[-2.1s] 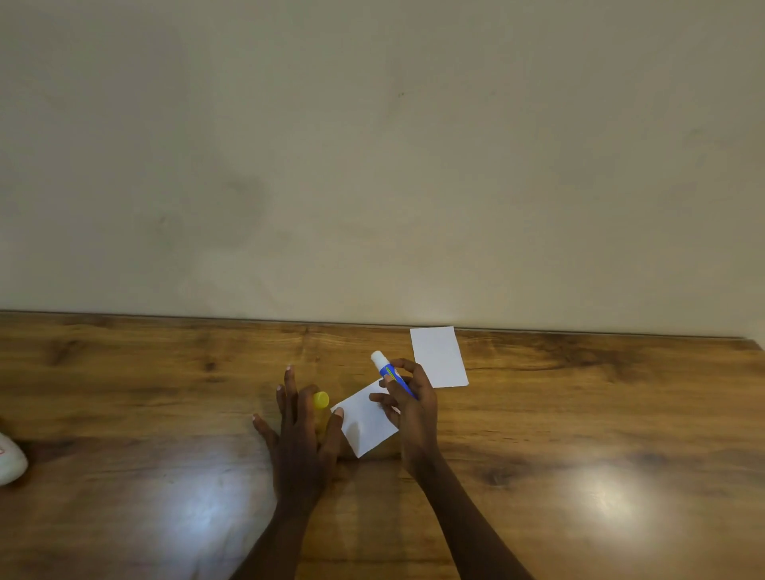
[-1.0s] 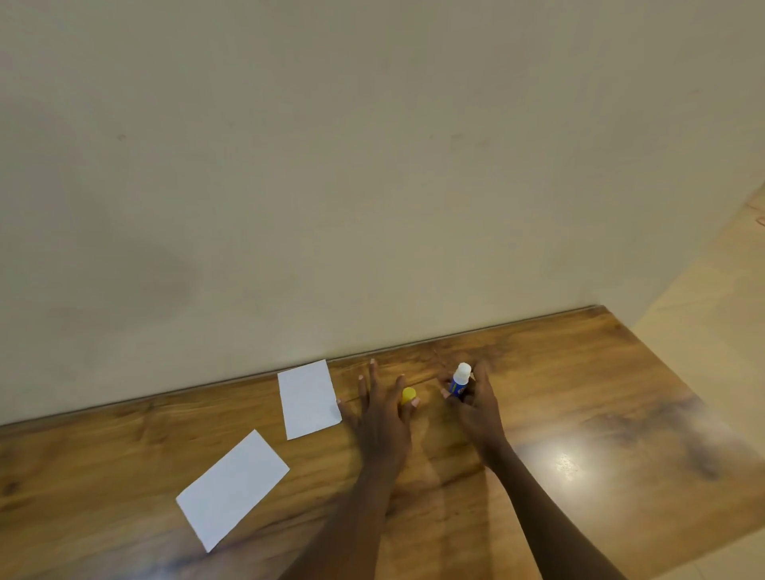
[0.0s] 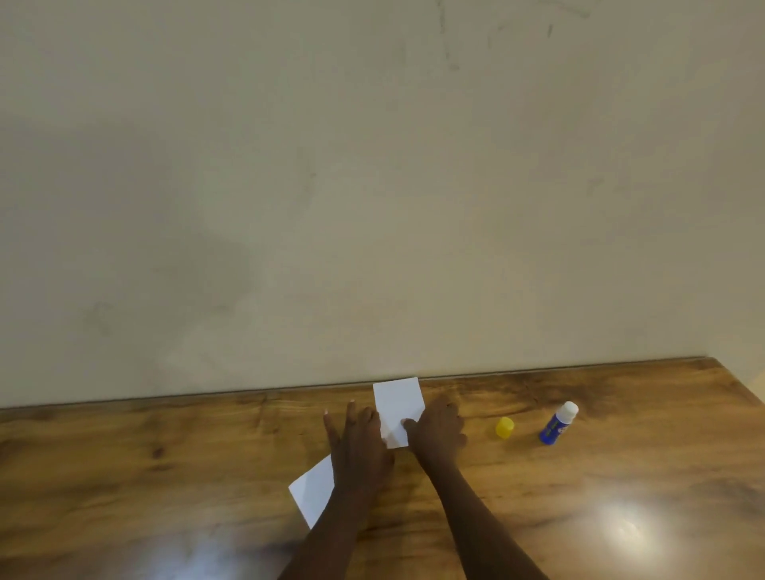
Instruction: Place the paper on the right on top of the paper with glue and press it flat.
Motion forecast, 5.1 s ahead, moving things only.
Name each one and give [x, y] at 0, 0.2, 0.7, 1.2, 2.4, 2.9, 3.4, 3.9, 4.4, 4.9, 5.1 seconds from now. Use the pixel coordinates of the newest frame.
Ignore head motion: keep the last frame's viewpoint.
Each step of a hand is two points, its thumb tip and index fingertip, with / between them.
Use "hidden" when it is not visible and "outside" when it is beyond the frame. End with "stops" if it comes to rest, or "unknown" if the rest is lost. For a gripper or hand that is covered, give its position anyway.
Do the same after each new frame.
white paper sheet: [323, 487] [323, 487] [333, 487] [363, 473] [347, 520] [347, 520] [347, 520] [347, 520] hidden hidden hidden
white paper sheet: [399, 411] [399, 411] [434, 389] [406, 415] [353, 476] [348, 476] [343, 479] stops
left hand: [394, 430]/[378, 402] [389, 435]/[377, 406] [329, 500]/[296, 474] [331, 471]/[315, 427] [305, 479]/[291, 441] [320, 474]/[294, 441] [319, 476]/[296, 448] [327, 476]/[317, 452] [324, 472]/[323, 454] stops
right hand: [406, 417]/[439, 400] [400, 421]/[427, 413] [433, 400]/[444, 389] [410, 419]/[420, 404] [367, 465]/[368, 440] [364, 466]/[363, 437] [359, 465]/[360, 437] [361, 467]/[369, 422] [374, 473]/[353, 440] [394, 473]/[385, 445] [385, 512]/[377, 481]

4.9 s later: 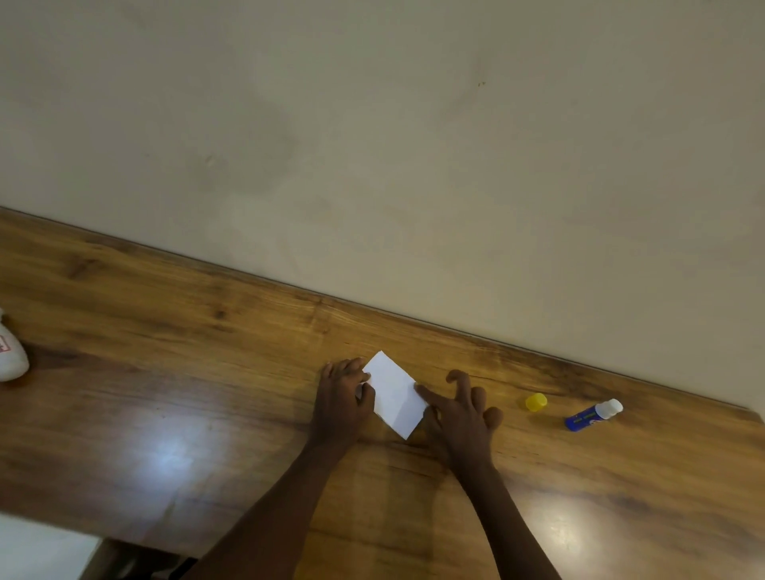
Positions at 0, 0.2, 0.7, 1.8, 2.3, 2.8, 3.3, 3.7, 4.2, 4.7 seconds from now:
white paper sheet: [394, 395] [394, 395] [394, 395] [393, 394] [406, 391] [422, 374] [420, 379] [420, 378] [420, 361] [427, 361]
left hand: [365, 382]/[366, 370] [362, 379]/[366, 369] [354, 374]/[365, 367] [371, 389]/[365, 364] [371, 378]/[365, 354] [375, 377]/[365, 353] [378, 378]/[366, 354] [380, 381]/[364, 353] [376, 384]/[363, 351] [391, 387]/[374, 350]
right hand: [425, 405]/[422, 378] [410, 432]/[407, 405] [372, 413]/[364, 391] [409, 390]/[430, 378] [408, 392]/[421, 403] [422, 377]/[440, 386] [408, 391]/[443, 373] [406, 391]/[431, 365] [405, 378]/[422, 348] [527, 386]/[530, 377]

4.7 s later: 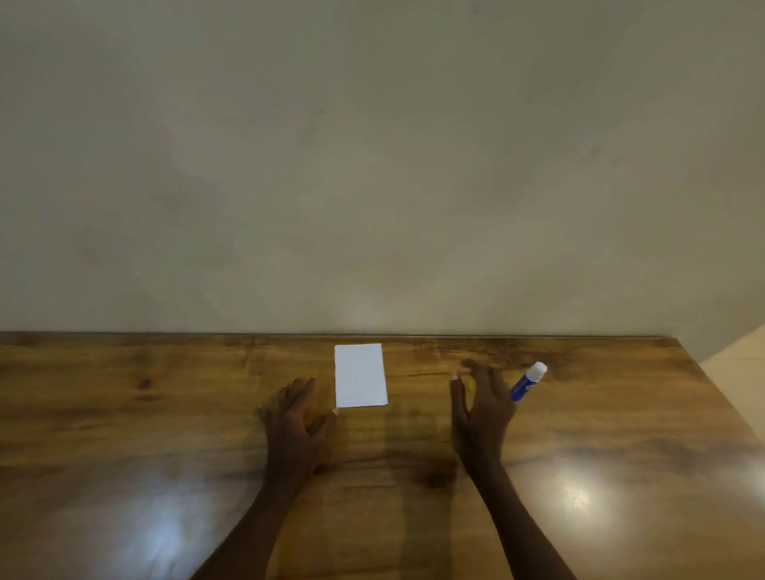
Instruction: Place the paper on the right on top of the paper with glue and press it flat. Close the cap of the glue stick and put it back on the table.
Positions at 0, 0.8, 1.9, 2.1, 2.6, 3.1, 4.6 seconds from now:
yellow glue cap: [467, 384] [468, 360] hidden hidden hidden hidden hidden
left hand: [334, 408]/[312, 376] [470, 364]/[471, 349] unknown
right hand: [454, 372]/[459, 362] [513, 373]/[517, 370] outside outside outside outside outside

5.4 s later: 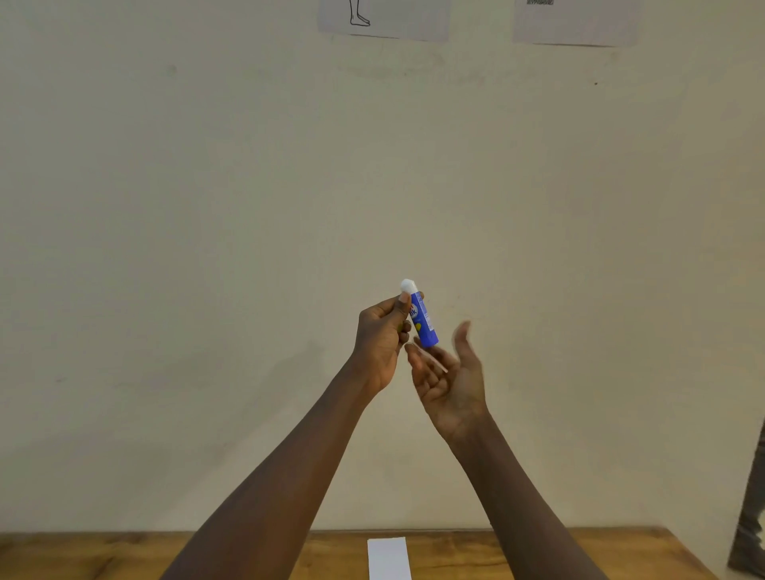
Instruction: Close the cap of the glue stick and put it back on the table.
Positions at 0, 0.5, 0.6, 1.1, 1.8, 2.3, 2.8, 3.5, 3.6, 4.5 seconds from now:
blue glue stick: [421, 315] [421, 314] [417, 314] [420, 312] [430, 309] [420, 316] [419, 325] [421, 335] [424, 334] [470, 515]
yellow glue cap: hidden hidden hidden hidden [396, 307] [398, 280] [407, 295] [414, 306] [418, 307] [473, 500]
left hand: [409, 295]/[427, 298] [408, 291]/[426, 293] [405, 290]/[423, 292] [406, 291]/[423, 290] [391, 289]/[396, 279] [399, 275]/[401, 254] [411, 280]/[417, 262] [418, 294]/[426, 268] [420, 296]/[427, 268] [388, 527]/[373, 483]
right hand: [448, 322]/[415, 339] [451, 320]/[413, 337] [444, 321]/[411, 339] [440, 319]/[416, 331] [442, 324]/[425, 324] [435, 329]/[428, 331] [431, 336]/[428, 340] [431, 348]/[425, 345] [435, 346]/[420, 342] [463, 525]/[466, 523]

